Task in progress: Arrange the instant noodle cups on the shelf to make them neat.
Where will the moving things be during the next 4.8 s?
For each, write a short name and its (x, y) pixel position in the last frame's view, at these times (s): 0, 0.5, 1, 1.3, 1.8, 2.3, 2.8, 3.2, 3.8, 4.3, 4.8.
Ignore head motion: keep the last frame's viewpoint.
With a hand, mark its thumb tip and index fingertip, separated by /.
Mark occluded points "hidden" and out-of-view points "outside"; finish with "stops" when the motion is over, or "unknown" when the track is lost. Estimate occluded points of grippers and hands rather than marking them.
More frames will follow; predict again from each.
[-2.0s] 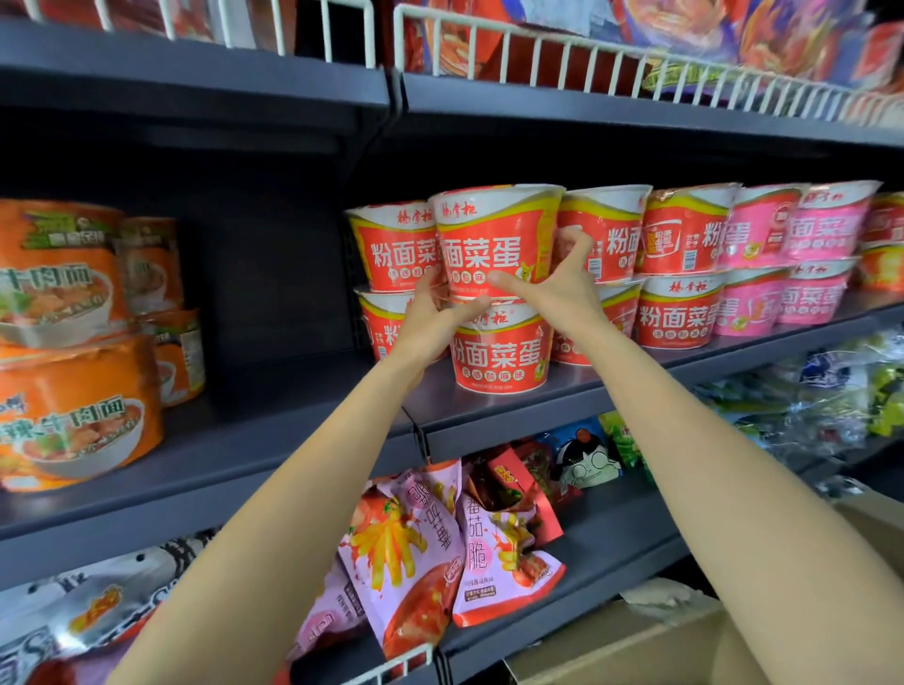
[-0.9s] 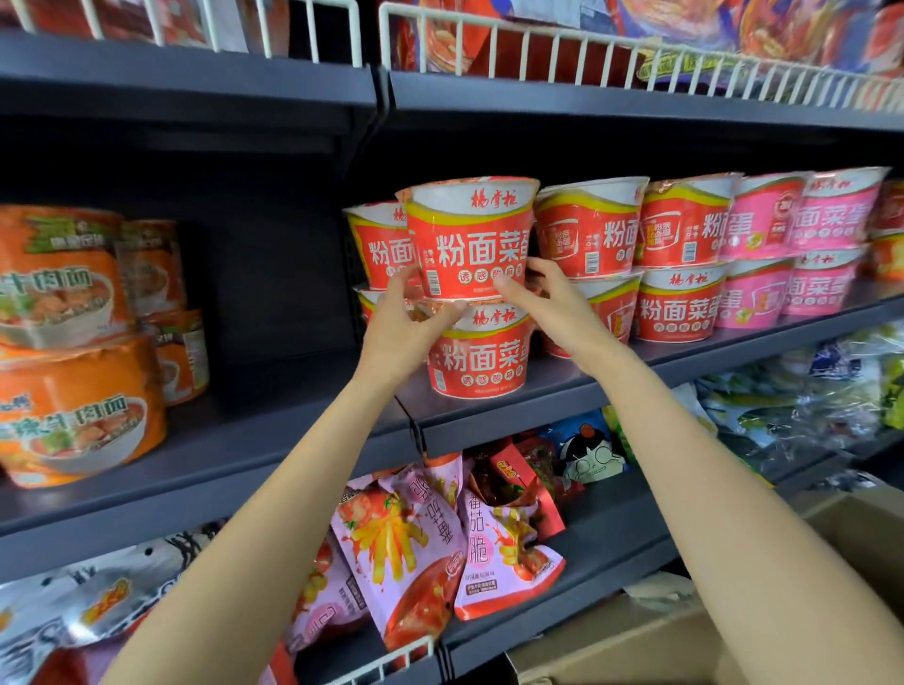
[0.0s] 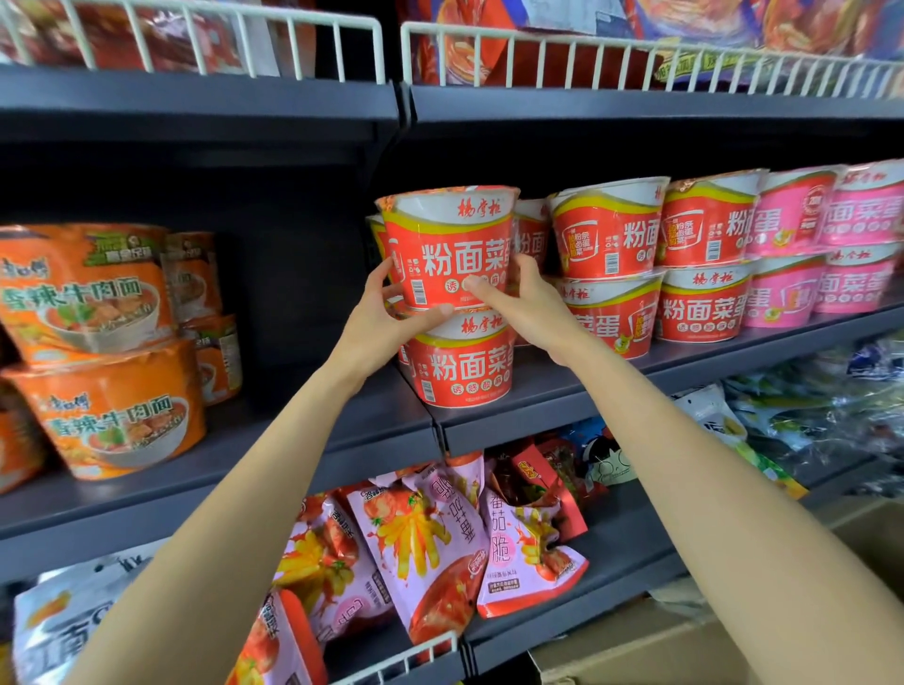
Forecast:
red noodle cup: (607, 227) (607, 227) (607, 227) (607, 227) (646, 223) (650, 221) (669, 221) (675, 222) (683, 220) stops
red noodle cup: (613, 315) (613, 315) (613, 315) (613, 315) (648, 310) (650, 310) (669, 308) (673, 309) stops
red noodle cup: hidden hidden hidden (516, 310) (516, 310) (516, 310) (516, 310) (516, 310) (516, 310) (530, 312) (538, 311)
left hand: (447, 308)/(396, 256) (467, 316)/(397, 262) (544, 328)/(539, 289) (631, 313)/(559, 265) (669, 303)/(592, 252) (678, 300)/(594, 254) (696, 301)/(625, 251) (706, 298)/(630, 253) (710, 290)/(640, 248) (533, 303)/(521, 261) (530, 314)/(526, 277)
right hand: (470, 279)/(503, 252) (468, 280)/(496, 261) (588, 324)/(595, 294) (669, 323)/(668, 288) (713, 316)/(693, 291) (711, 305)/(717, 265) (727, 291)/(736, 256) (734, 293)/(739, 257) (764, 282)/(769, 244) (564, 280)/(551, 246) (564, 276)/(552, 260)

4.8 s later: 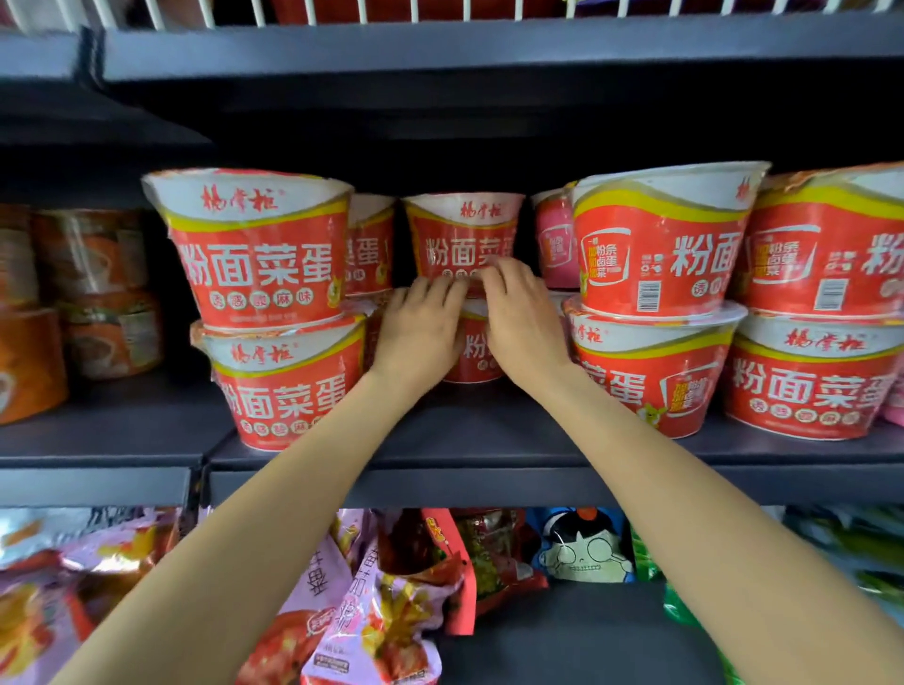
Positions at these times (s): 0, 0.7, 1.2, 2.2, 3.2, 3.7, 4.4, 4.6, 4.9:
red noodle cup: (664, 240) (664, 240) (664, 240) (664, 240) (577, 243) (461, 247) (480, 245) (477, 245) (464, 245)
red noodle cup: (654, 374) (654, 374) (654, 374) (654, 374) (575, 390) (468, 383) stops
red noodle cup: (463, 237) (462, 241) (464, 242) (462, 241) (515, 241) stops
left hand: (449, 343)/(448, 296) (440, 338)/(444, 292) (465, 283)/(435, 240) (444, 352)/(415, 282) (548, 364)/(483, 307) (456, 381)/(393, 309) (470, 280)/(400, 218) (457, 264)/(391, 224) (449, 268)/(385, 224)
right hand: (489, 301)/(483, 277) (494, 307)/(493, 290) (471, 292)/(468, 224) (477, 340)/(480, 283) (584, 356)/(648, 291) (487, 343)/(531, 285) (513, 309)/(546, 230) (527, 268)/(581, 211) (482, 267)/(547, 210)

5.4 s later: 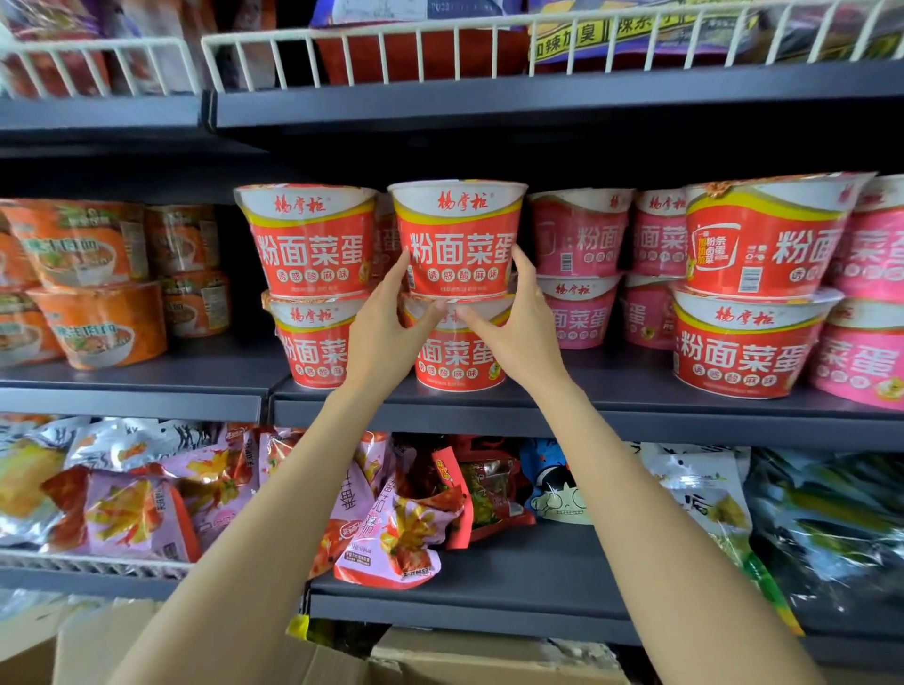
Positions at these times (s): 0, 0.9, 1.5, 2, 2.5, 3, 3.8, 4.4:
red noodle cup: (768, 236) (768, 236) (768, 236) (768, 236) (768, 236) (768, 236) (763, 233) (703, 235)
red noodle cup: (746, 343) (746, 343) (746, 343) (746, 343) (746, 343) (746, 343) (738, 343) (682, 351)
pink noodle cup: (579, 232) (579, 232) (580, 230) (581, 234) (584, 234) (582, 236) (610, 243) (610, 243)
pink noodle cup: (579, 311) (579, 311) (586, 311) (588, 311) (587, 313) (584, 313) (614, 315) (614, 315)
left hand: (442, 300)/(403, 247) (440, 288)/(407, 245) (577, 313)/(569, 270) (570, 305)/(562, 254) (576, 252)/(546, 229) (562, 266)/(541, 235) (707, 289)/(666, 248) (694, 303)/(631, 263)
right hand: (456, 303)/(515, 242) (488, 297)/(525, 240) (601, 304)/(606, 268) (603, 283)/(613, 250) (599, 267)/(626, 223) (581, 269)/(608, 225) (788, 333)/(812, 287) (734, 318)/(784, 275)

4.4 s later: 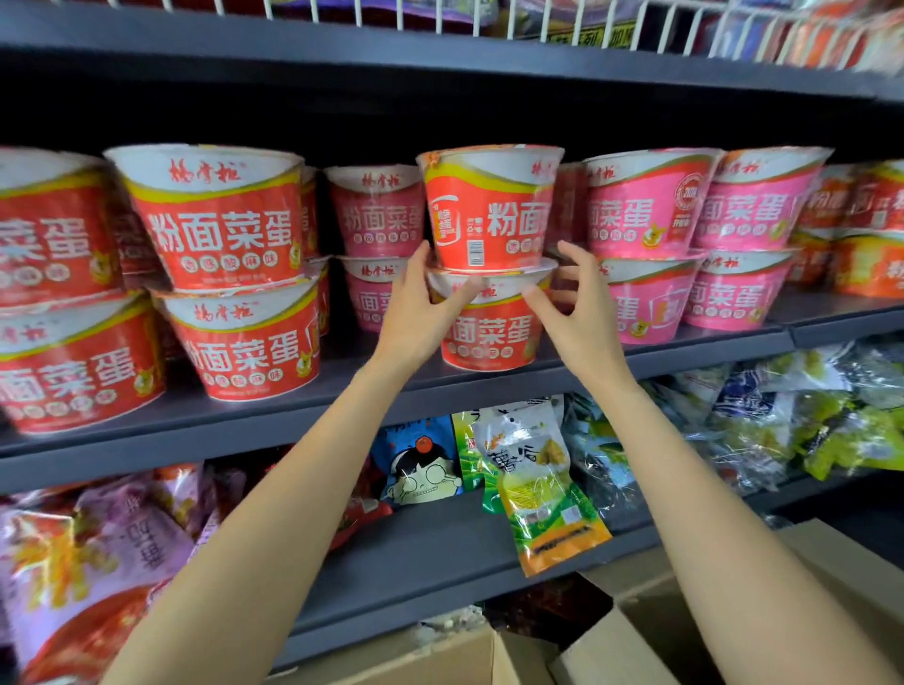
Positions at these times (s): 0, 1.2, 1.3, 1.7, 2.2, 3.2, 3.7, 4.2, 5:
red noodle cup: (490, 208) (454, 206) (440, 208) (400, 208) (403, 210) (401, 209) stops
red noodle cup: (490, 319) (454, 323) (439, 324) (411, 323) stops
pink noodle cup: (461, 208) (461, 208) (461, 208) (461, 208) (461, 208) (461, 208) (461, 208) (461, 208) (489, 206)
left hand: (485, 273)/(432, 238) (416, 280)/(406, 248) (402, 302)/(393, 263) (386, 318)/(357, 279) (381, 306)/(361, 273) (390, 307)/(368, 279) (396, 323)/(370, 275) (405, 321)/(396, 285) (482, 280)/(484, 247)
right hand: (520, 284)/(555, 241) (473, 277)/(506, 228) (457, 274)/(489, 232) (427, 265)/(462, 228) (380, 243)/(471, 170) (427, 259)/(458, 227) (431, 325)/(472, 274) (448, 355)/(468, 317) (530, 257)/(521, 237)

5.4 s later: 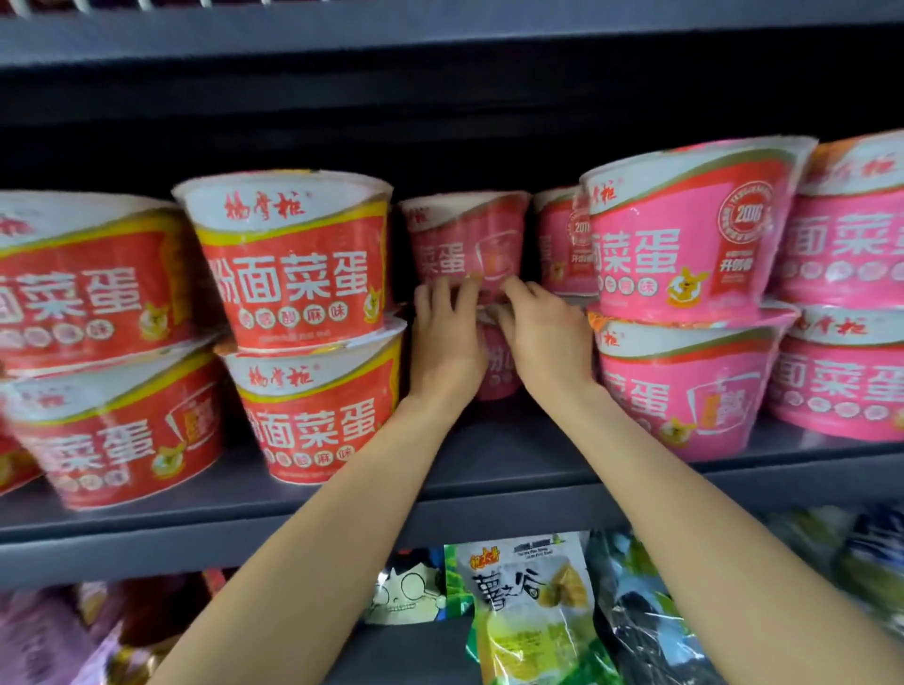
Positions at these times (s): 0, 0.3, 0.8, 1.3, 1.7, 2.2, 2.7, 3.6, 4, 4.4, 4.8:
pink noodle cup: (493, 353) (495, 362) (492, 363) (490, 368) (467, 388) (467, 388) (467, 388) (458, 347) (480, 349) (456, 324) (456, 324)
left hand: (464, 326)/(467, 288) (483, 358)/(475, 304) (479, 362)/(476, 308) (464, 348)/(471, 279) (482, 314)/(492, 274) (378, 357)/(361, 325) (376, 350)/(364, 322) (449, 392)/(469, 346) (458, 357)/(463, 292) (491, 327)/(502, 287) (649, 317)/(576, 277)
right hand: (506, 300)/(510, 280) (526, 331)/(527, 297) (516, 342)/(519, 294) (520, 324)/(512, 275) (490, 237)/(487, 181) (466, 206)/(449, 174) (455, 295)/(519, 221) (492, 344)/(503, 291) (512, 347)/(515, 282) (515, 368)/(493, 321) (789, 298)/(797, 274)

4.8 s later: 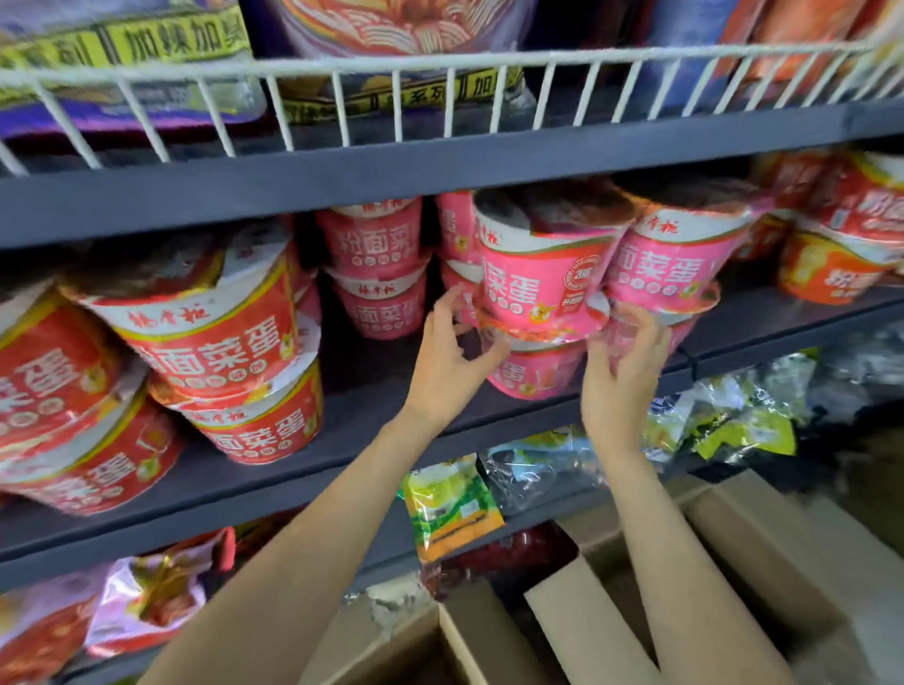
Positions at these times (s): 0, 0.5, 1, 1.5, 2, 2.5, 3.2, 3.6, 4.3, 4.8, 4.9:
pink noodle cup: (548, 261) (477, 285) (411, 290) (388, 307) (388, 307) (392, 288) (398, 293) (397, 289) (392, 289) (381, 288) (381, 288)
pink noodle cup: (540, 356) (479, 384) (422, 391) (407, 408) (407, 408) (409, 385) (409, 392) (412, 387) (401, 384) (394, 378) (394, 378)
left hand: (515, 340)/(468, 285) (470, 372)/(417, 310) (421, 392)/(350, 335) (392, 450)/(372, 394) (378, 418)/(347, 359) (385, 374)/(358, 363) (390, 385)/(346, 301) (413, 378)/(356, 329) (403, 399)/(352, 332) (533, 337)/(526, 297) (519, 322)/(501, 269)
right hand: (598, 329)/(608, 306) (516, 345)/(534, 306) (482, 321)/(485, 312) (477, 394)/(480, 359) (452, 382)/(472, 318) (431, 362)/(437, 309) (421, 354)/(449, 262) (437, 354)/(449, 279) (412, 403)/(437, 322) (545, 315)/(533, 285) (541, 304)/(529, 259)

